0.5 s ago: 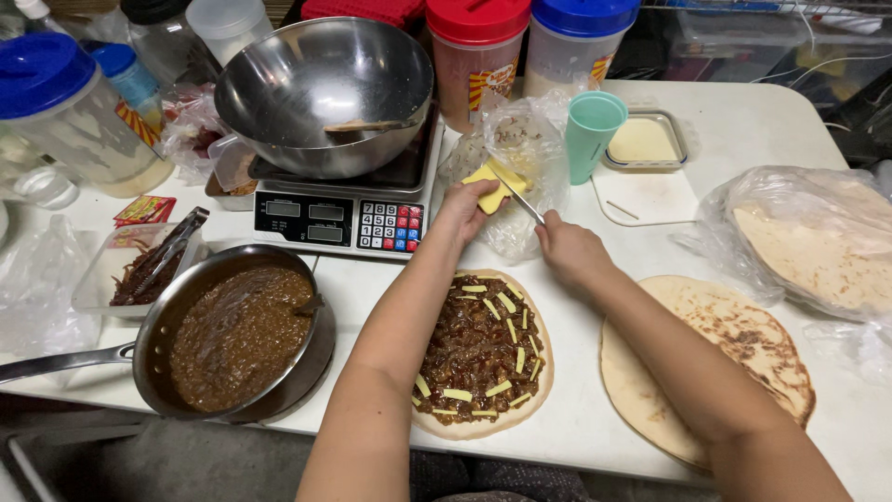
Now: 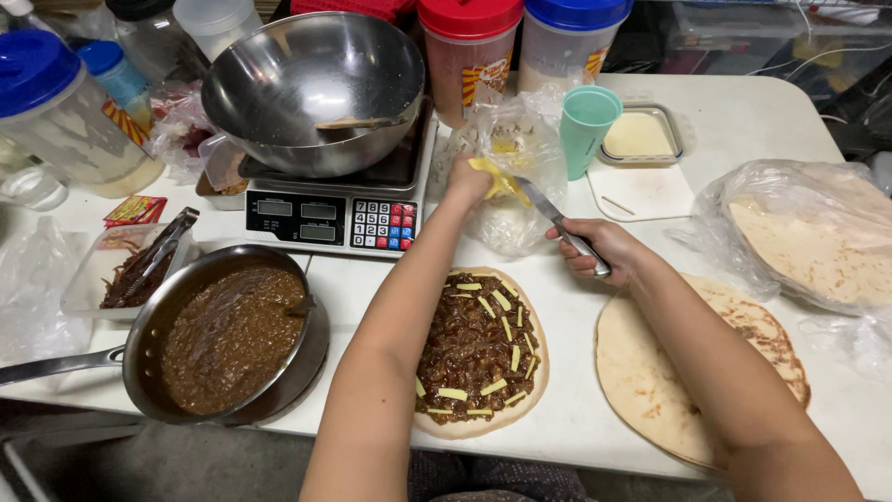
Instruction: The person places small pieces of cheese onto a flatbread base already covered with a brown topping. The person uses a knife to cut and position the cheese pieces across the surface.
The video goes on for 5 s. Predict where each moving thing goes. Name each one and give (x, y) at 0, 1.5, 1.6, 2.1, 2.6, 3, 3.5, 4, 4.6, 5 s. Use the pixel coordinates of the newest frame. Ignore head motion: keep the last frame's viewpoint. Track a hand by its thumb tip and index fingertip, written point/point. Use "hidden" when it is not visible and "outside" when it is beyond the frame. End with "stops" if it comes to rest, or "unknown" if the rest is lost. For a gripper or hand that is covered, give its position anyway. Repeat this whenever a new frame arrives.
metal kitchen knife: (557, 222) (557, 218) (557, 218) (548, 226) (562, 236) (549, 284) (484, 415) (491, 420) (494, 418) (498, 413)
small yellow cheese piece: (493, 183) (499, 189) (499, 189) (495, 197) (478, 210) (463, 269) (435, 363) (437, 372) (438, 371) (444, 368)
long yellow cheese slab: (488, 167) (490, 187) stops
left hand: (498, 165)/(497, 146) (504, 201)/(511, 183) (503, 202)/(510, 184) (499, 205)/(505, 187) (491, 198)/(496, 188) (462, 272)/(468, 248) (435, 370)/(437, 338) (439, 382)/(438, 347) (441, 381)/(440, 347) (446, 379)/(446, 343)
right hand: (560, 218)/(543, 232) (569, 230)/(571, 223) (567, 231)/(571, 225) (553, 229)/(555, 235) (561, 232)/(560, 238) (564, 301)/(563, 296) (512, 454)/(496, 417) (519, 458)/(500, 422) (521, 456)/(503, 420) (523, 450)/(509, 416)

